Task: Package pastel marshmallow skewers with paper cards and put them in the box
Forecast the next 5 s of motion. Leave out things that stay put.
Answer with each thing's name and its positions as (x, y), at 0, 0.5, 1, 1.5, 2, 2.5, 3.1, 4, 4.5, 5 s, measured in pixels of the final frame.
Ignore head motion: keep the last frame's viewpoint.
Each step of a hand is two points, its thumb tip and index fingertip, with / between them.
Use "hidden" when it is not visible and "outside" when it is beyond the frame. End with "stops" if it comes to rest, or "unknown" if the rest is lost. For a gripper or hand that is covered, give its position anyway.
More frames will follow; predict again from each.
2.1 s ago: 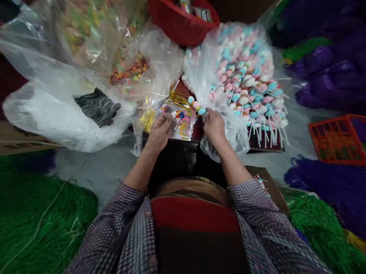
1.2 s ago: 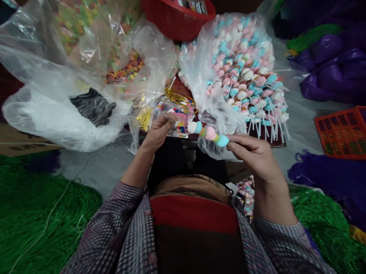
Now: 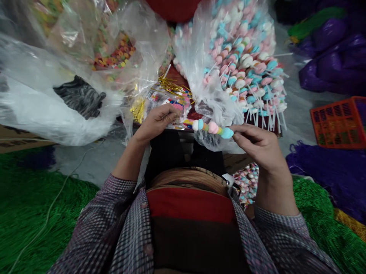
pastel marshmallow skewer: (213, 128) (199, 136) (211, 97) (200, 101) (209, 121) (211, 121) (211, 121) (215, 118) (222, 117) (224, 119)
clear printed wrapper sleeve: (181, 119) (173, 106) (187, 116) (187, 119) (174, 107) (179, 111) (181, 107) (185, 111) (184, 110) (187, 113)
left hand: (180, 115)/(178, 119) (170, 103)/(171, 107) (180, 112)/(180, 114) (182, 116)/(183, 118) (169, 108)/(170, 110) (174, 111)/(175, 112) (175, 106)/(177, 108) (178, 107)/(179, 109) (177, 109)/(178, 110) (181, 111)/(183, 112)
right hand: (229, 135)/(223, 129) (214, 142)/(211, 135) (194, 113)/(194, 114) (187, 118)/(188, 119) (214, 135)/(211, 138) (218, 130)/(220, 139) (227, 131)/(217, 134) (235, 129)/(233, 130) (242, 128)/(243, 128) (245, 128)/(244, 128)

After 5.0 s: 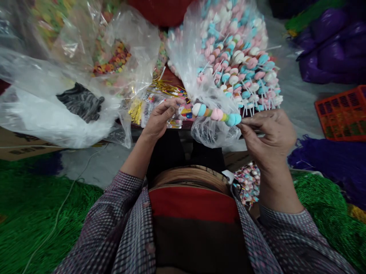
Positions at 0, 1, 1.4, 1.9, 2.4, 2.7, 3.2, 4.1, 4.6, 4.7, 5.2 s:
pastel marshmallow skewer: (217, 114) (210, 85) (199, 89) (227, 105) (221, 116) (238, 87) (200, 85) (220, 119) (221, 119) (218, 120) (210, 124)
clear printed wrapper sleeve: (181, 111) (194, 114) (190, 117) (182, 107) (185, 114) (190, 111) (192, 120) (184, 113) (185, 116) (186, 118) (187, 120)
left hand: (174, 109)/(177, 110) (186, 111)/(187, 113) (185, 119)/(184, 124) (167, 110)/(174, 107) (175, 113)/(180, 113) (178, 114)/(181, 114) (182, 118)/(186, 119) (173, 113)/(176, 111) (176, 115)/(179, 114) (177, 115)/(180, 115) (180, 117)/(177, 122)
right hand: (237, 122)/(237, 122) (214, 110)/(216, 111) (205, 108)/(206, 108) (232, 121)/(237, 120) (238, 127)/(240, 128) (244, 111)/(241, 113) (211, 110)/(209, 111) (238, 131)/(235, 128) (242, 128)/(240, 127) (241, 127)/(238, 127) (233, 127)/(230, 124)

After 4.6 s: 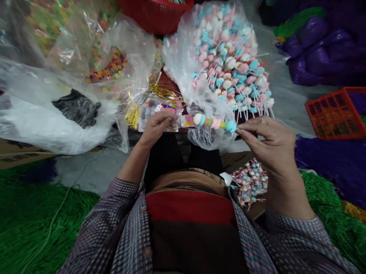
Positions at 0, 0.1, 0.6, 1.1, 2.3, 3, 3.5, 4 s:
pastel marshmallow skewer: (216, 123) (213, 124) (206, 127) (204, 123) (193, 114) (179, 109) (177, 112) (176, 117)
clear printed wrapper sleeve: (182, 120) (183, 121) (184, 124) (185, 118) (180, 99) (165, 95) (170, 100) (167, 107)
left hand: (172, 119)/(175, 118) (174, 119)/(176, 119) (176, 121)/(174, 126) (166, 98)/(183, 104) (207, 98)/(200, 105) (163, 80)/(173, 79) (180, 93)/(184, 98) (156, 83)/(166, 92)
right hand: (236, 131)/(234, 130) (235, 130)/(232, 130) (228, 130)/(225, 127) (220, 133)/(217, 132) (203, 132)/(195, 135) (199, 132)/(194, 134) (196, 135)/(192, 143) (192, 136)/(191, 136)

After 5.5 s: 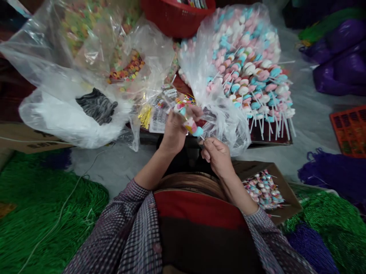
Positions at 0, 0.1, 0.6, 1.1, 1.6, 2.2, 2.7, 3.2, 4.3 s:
pastel marshmallow skewer: (190, 122) (188, 124) (186, 123) (183, 117) (195, 106) (190, 103) (187, 107) (193, 116) (155, 98)
clear printed wrapper sleeve: (182, 111) (180, 116) (181, 117) (181, 113) (194, 103) (189, 102) (187, 105) (193, 114) (155, 96)
left hand: (182, 107)/(188, 96) (182, 104)/(187, 97) (172, 99)/(190, 96) (192, 108)/(195, 108) (202, 128)/(201, 132) (199, 128)/(194, 135) (207, 119)/(205, 106) (207, 131)/(202, 144) (159, 111)/(163, 121)
right hand: (205, 139)/(199, 144) (203, 140)/(197, 145) (202, 141)/(196, 148) (199, 141)/(195, 142) (206, 137)/(200, 143) (203, 134)/(199, 138) (200, 136)/(195, 142) (220, 128)/(213, 126) (178, 100)/(177, 101)

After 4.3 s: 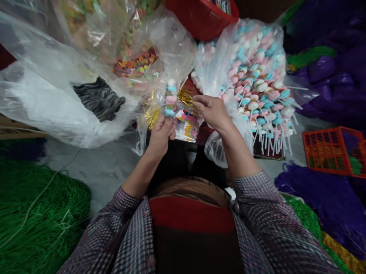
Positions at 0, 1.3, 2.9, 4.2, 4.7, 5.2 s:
pastel marshmallow skewer: (170, 100) (183, 98) (210, 111) (204, 106) (207, 108) (214, 115)
clear printed wrapper sleeve: (170, 98) (183, 96) (211, 109) (205, 103) (208, 106) (215, 113)
gold twist tie: (191, 101) (192, 115) hidden (199, 122) (203, 126) (203, 131)
left hand: (174, 115)/(173, 125) (186, 109)/(184, 118) (199, 119)/(200, 134) (197, 117)/(195, 124) (204, 118)/(195, 126) (205, 124)/(199, 134)
right hand: (191, 105)/(188, 105) (203, 106)/(205, 109) unknown

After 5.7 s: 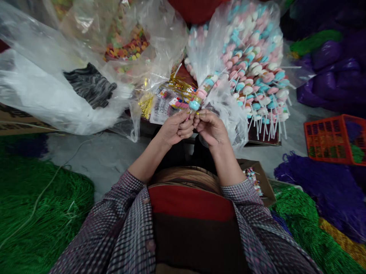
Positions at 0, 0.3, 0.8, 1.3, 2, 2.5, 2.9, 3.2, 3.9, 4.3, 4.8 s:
pastel marshmallow skewer: (201, 94) (202, 95) (199, 97) (201, 95) (189, 125) (180, 124) (199, 117) (213, 131) (258, 176) hidden hidden
clear printed wrapper sleeve: (202, 92) (203, 92) (200, 94) (202, 92) (188, 128) (178, 126) (199, 117) (213, 131) (258, 177) hidden hidden
gold twist tie: (193, 113) (195, 112) (192, 112) (195, 110) (197, 105) (198, 110) (202, 113) hidden hidden hidden hidden
clear printed wrapper sleeve: hidden hidden hidden hidden hidden hidden hidden (174, 101) (174, 101) (173, 101) (188, 92)
left hand: (191, 108)/(190, 119) (194, 106)/(190, 112) (191, 106)/(188, 114) (193, 109)/(192, 114) (185, 92)/(194, 88) (176, 94)/(199, 112) (192, 105)/(199, 124) (208, 128)/(211, 121) (191, 117)/(196, 114) (172, 96)/(169, 96) (185, 88)/(183, 93)
right hand: (197, 116)/(200, 118) (196, 114)/(197, 118) (193, 114)/(188, 113) (196, 111)/(193, 115) (194, 108)/(197, 118) (200, 112)/(199, 117) (204, 115)/(203, 121) (209, 122)/(209, 126) (259, 162)/(260, 166) (255, 166)/(256, 168) (231, 133)/(224, 130)

